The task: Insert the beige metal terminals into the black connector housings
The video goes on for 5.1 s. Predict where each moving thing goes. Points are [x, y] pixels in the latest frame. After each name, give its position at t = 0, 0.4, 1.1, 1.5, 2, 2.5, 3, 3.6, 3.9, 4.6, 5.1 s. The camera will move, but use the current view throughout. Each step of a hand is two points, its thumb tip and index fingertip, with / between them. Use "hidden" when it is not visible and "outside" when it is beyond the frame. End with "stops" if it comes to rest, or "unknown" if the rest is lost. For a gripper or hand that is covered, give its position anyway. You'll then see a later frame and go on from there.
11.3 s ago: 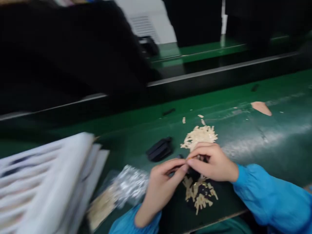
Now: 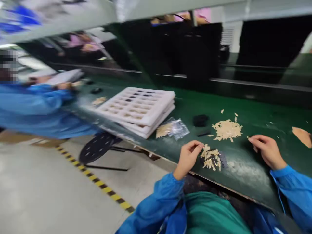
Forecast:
black connector housing: [203, 135] [203, 135] [225, 135] [226, 141] [226, 142] stops
small beige and black terminal: [248, 138] [249, 138] [232, 134] [229, 136] [229, 136] [229, 136] [229, 136] [229, 136] [229, 136] hidden hidden
left hand: [206, 145]/[208, 149] [225, 161]/[226, 156] [226, 132]/[227, 123] [227, 138]/[227, 132] [227, 141]/[228, 133] [226, 142]/[228, 133] [225, 143]/[228, 134] [226, 143]/[229, 135] [226, 143]/[229, 134] [227, 142]/[230, 134] [227, 137]/[229, 134]
right hand: [251, 138]/[251, 140] [250, 138]/[251, 142] [232, 132]/[233, 135] [229, 133]/[231, 139] [229, 134]/[230, 139] [229, 134]/[230, 140] [229, 135]/[230, 140] [228, 136]/[230, 139] stops

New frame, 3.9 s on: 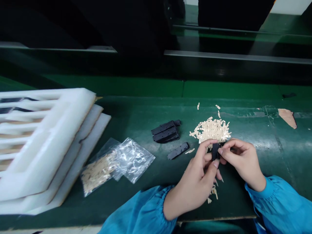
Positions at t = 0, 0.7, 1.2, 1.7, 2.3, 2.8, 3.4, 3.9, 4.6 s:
black connector housing: [215, 152] [216, 153] [216, 152] [216, 153] [217, 154] [223, 159] [223, 160] [220, 167] [224, 158]
left hand: [217, 161]/[217, 144] [219, 161]/[219, 144] [219, 156]/[218, 145] [216, 159]/[219, 148] [220, 152]/[217, 168] [224, 155]/[215, 171] [224, 156]/[216, 171] [222, 159]/[211, 174] [224, 151]/[215, 165]
right hand: [219, 151]/[222, 154] [218, 152]/[224, 154] [218, 153]/[222, 153] [216, 152]/[222, 156] [220, 150]/[223, 154] [221, 159]/[228, 154] [230, 149]/[233, 154] [224, 149]/[225, 153] [226, 155]/[227, 160]

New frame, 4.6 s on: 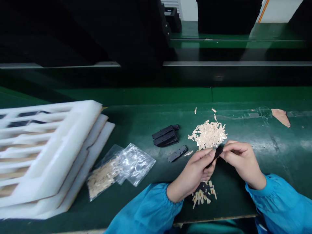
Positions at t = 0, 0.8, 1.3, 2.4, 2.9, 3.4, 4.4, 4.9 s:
black connector housing: [215, 155] [253, 97] stops
small beige and black terminal: hidden hidden hidden [203, 174] [202, 174] [205, 170] [212, 159] [215, 154]
right hand: [221, 155]/[222, 159] [231, 119]/[231, 119] [224, 135]/[225, 133] [204, 177]/[203, 172] [208, 169]/[206, 176] [210, 170]/[211, 178] [216, 160]/[215, 165] [218, 156]/[216, 160]

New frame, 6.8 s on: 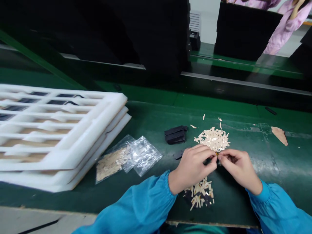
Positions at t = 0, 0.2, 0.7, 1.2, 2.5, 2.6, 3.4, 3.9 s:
black connector housing: [179, 155] [179, 155] [179, 155] [179, 155] [179, 155] [184, 154] [212, 151] [213, 155]
small beige and black terminal: [217, 155] [217, 157] [222, 169] [221, 163] [227, 158] [224, 159] [218, 159] [218, 159]
left hand: [214, 157]/[215, 161] [214, 158]/[216, 163] [220, 166]/[215, 168] [221, 164]/[217, 165] [196, 154]/[197, 152] [184, 155]/[183, 153] [211, 155]/[215, 141] [213, 167]/[216, 150]
right hand: [220, 158]/[218, 161] [221, 159]/[216, 163] [221, 166]/[220, 167] [219, 163]/[222, 165] [227, 157]/[229, 163] [226, 158]/[228, 164] [218, 156]/[218, 161] [218, 156]/[217, 160]

